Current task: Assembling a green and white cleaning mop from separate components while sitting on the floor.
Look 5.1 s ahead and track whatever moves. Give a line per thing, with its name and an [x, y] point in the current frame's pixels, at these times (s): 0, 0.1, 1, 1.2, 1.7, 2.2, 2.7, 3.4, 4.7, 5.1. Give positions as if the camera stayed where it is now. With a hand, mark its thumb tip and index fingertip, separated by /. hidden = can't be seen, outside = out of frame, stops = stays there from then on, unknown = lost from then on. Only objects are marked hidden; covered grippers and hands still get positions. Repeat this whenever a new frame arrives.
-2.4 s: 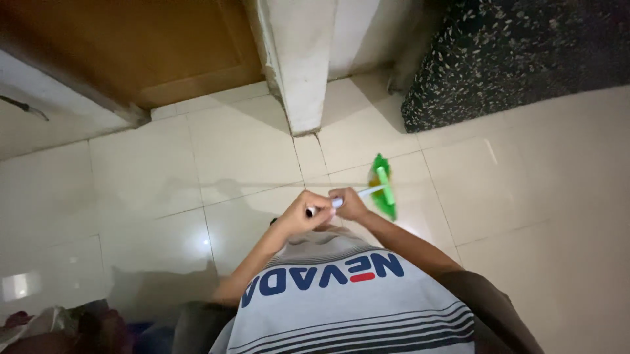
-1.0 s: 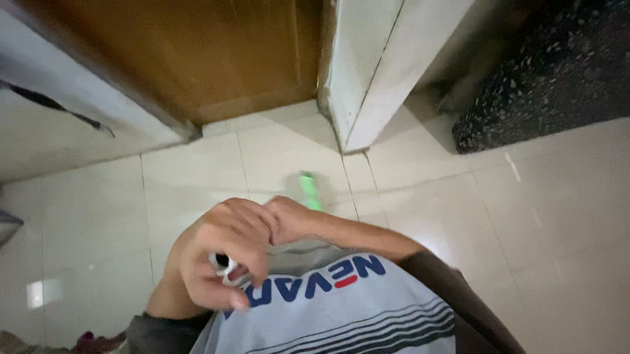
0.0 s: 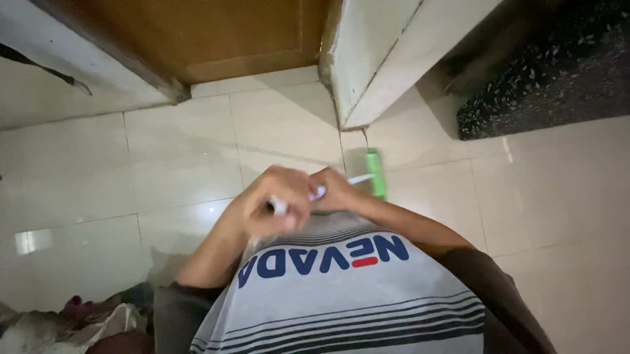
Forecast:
green broom with white handle: [374, 175] [321, 170] [205, 116] [63, 105] [236, 109] [161, 88] [272, 151] [210, 143] [329, 213] [134, 226]
left hand: [298, 224]/[295, 227] [273, 284]/[271, 268] [23, 228]/[74, 220] [121, 243]/[111, 234] [160, 185]/[141, 184] [143, 196]/[138, 188] [181, 95]/[173, 119] [190, 221]/[180, 222] [239, 230]/[233, 243] outside
right hand: [305, 205]/[307, 194] [276, 213]/[275, 205] [169, 180]/[170, 168] [104, 190]/[99, 173] [201, 169]/[212, 161] [157, 141]/[167, 143] [227, 140]/[225, 137] [196, 195]/[194, 182] [265, 222]/[271, 216] [103, 282]/[92, 258]

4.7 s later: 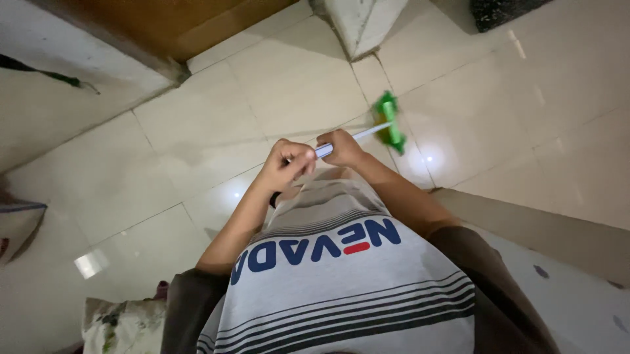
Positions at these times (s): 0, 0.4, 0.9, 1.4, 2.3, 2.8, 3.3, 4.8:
green broom with white handle: [388, 124] [223, 166] [273, 157] [286, 157] [403, 142] [81, 154] [294, 131] [243, 150]
left hand: [312, 157]/[308, 174] [144, 338]/[157, 311] [196, 217]/[189, 219] [131, 247]/[151, 245] [287, 150]/[286, 163] [130, 215]/[110, 219] [197, 152]/[202, 159] [77, 235]/[114, 228]
right hand: [319, 161]/[323, 154] [203, 240]/[185, 222] [231, 195]/[231, 187] [220, 193]/[214, 184] [308, 152]/[307, 149] [134, 183]/[136, 183] [224, 155]/[234, 146] [206, 183]/[198, 174]

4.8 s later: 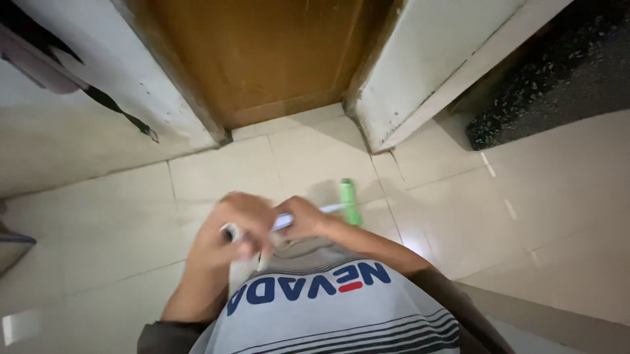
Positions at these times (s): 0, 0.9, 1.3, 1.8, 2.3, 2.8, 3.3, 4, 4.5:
green broom with white handle: [348, 205] [403, 213] [277, 211] [331, 197] [183, 171] [328, 193] [214, 172] [260, 137] [329, 138]
left hand: [256, 249]/[261, 252] [300, 203]/[295, 219] [290, 275]/[274, 277] [306, 210]/[302, 205] [201, 222]/[185, 224] [218, 193]/[220, 202] [148, 194]/[148, 209] [205, 155]/[207, 166] [317, 168]/[308, 172]
right hand: [279, 233]/[271, 224] [308, 216]/[307, 214] [248, 255]/[236, 234] [286, 214]/[275, 194] [172, 224]/[171, 214] [255, 207]/[252, 203] [171, 216]/[163, 199] [222, 183]/[214, 171] [303, 187]/[302, 179]

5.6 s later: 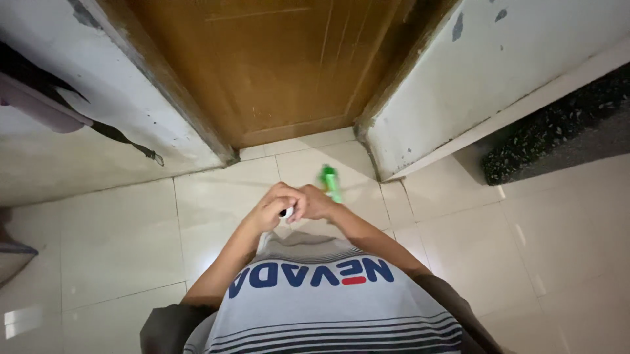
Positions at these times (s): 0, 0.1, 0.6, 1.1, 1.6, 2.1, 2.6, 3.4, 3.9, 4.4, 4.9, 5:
green broom with white handle: [331, 185] [362, 197] [251, 235] [255, 276] [289, 298] [252, 319] [445, 331] [401, 325] outside [444, 333] [250, 335] [222, 328]
left hand: [292, 204]/[294, 216] [301, 204]/[304, 216] outside/[158, 351] [187, 353]/[178, 353] [200, 339]/[196, 345] outside [379, 321]/[371, 332] outside outside [374, 336]/[368, 346] outside outside
right hand: [288, 222]/[292, 211] [306, 215]/[305, 209] [125, 288]/[127, 281] [214, 319]/[214, 305] [223, 293]/[231, 277] [256, 296]/[255, 286] [359, 293]/[357, 292] [334, 323]/[332, 319] outside [360, 311]/[363, 307] [239, 347]/[234, 338] [240, 325]/[230, 310]

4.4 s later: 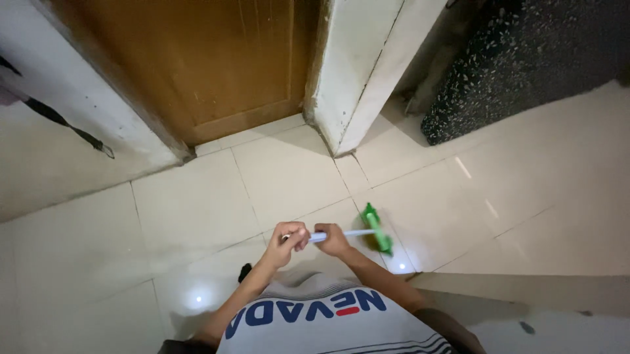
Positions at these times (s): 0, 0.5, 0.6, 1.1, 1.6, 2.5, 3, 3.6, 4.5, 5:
green broom with white handle: [375, 231] [172, 213] [151, 224] [296, 222] [127, 210] [265, 194] [365, 218] [267, 193] [174, 198] [228, 192]
left hand: [304, 230]/[303, 245] [184, 285]/[174, 278] [199, 261]/[182, 267] [217, 224]/[217, 238] [170, 263]/[149, 264] [264, 259]/[254, 262] [310, 213]/[308, 227] [278, 222]/[277, 230] [172, 178]/[175, 202] [184, 195]/[178, 209]
right hand: [307, 239]/[311, 237] [180, 262]/[175, 255] [183, 250]/[173, 239] [242, 238]/[244, 233] [167, 251]/[166, 245] [236, 248]/[237, 235] [305, 229]/[305, 229] [244, 237]/[238, 233] [191, 217]/[188, 210] [205, 216]/[203, 208]

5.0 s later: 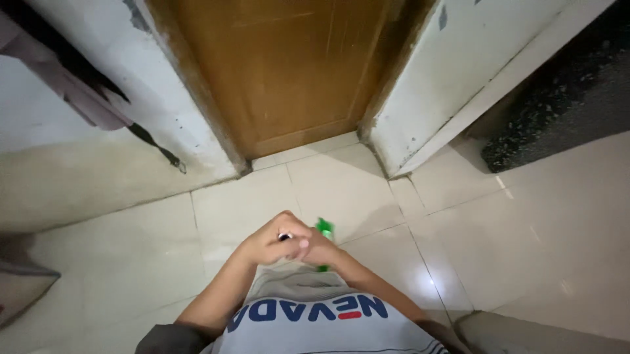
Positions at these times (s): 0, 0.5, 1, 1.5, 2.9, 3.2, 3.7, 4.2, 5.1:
green broom with white handle: [325, 232] [353, 227] [328, 233] [444, 250] [370, 241] [459, 266] [306, 211] [401, 236] [328, 197]
left hand: [308, 247]/[296, 258] [284, 230]/[283, 245] [309, 265]/[290, 266] [391, 252]/[377, 263] [432, 301]/[404, 304] [381, 257]/[375, 269] [303, 242]/[291, 251] [306, 217]/[307, 231] [302, 199]/[293, 211]
right hand: [288, 248]/[284, 239] [289, 238]/[290, 232] [288, 258]/[287, 249] [367, 257]/[370, 249] [351, 280]/[351, 277] [371, 264]/[371, 262] [272, 241]/[259, 229] [316, 233]/[320, 236] [288, 219]/[281, 207]

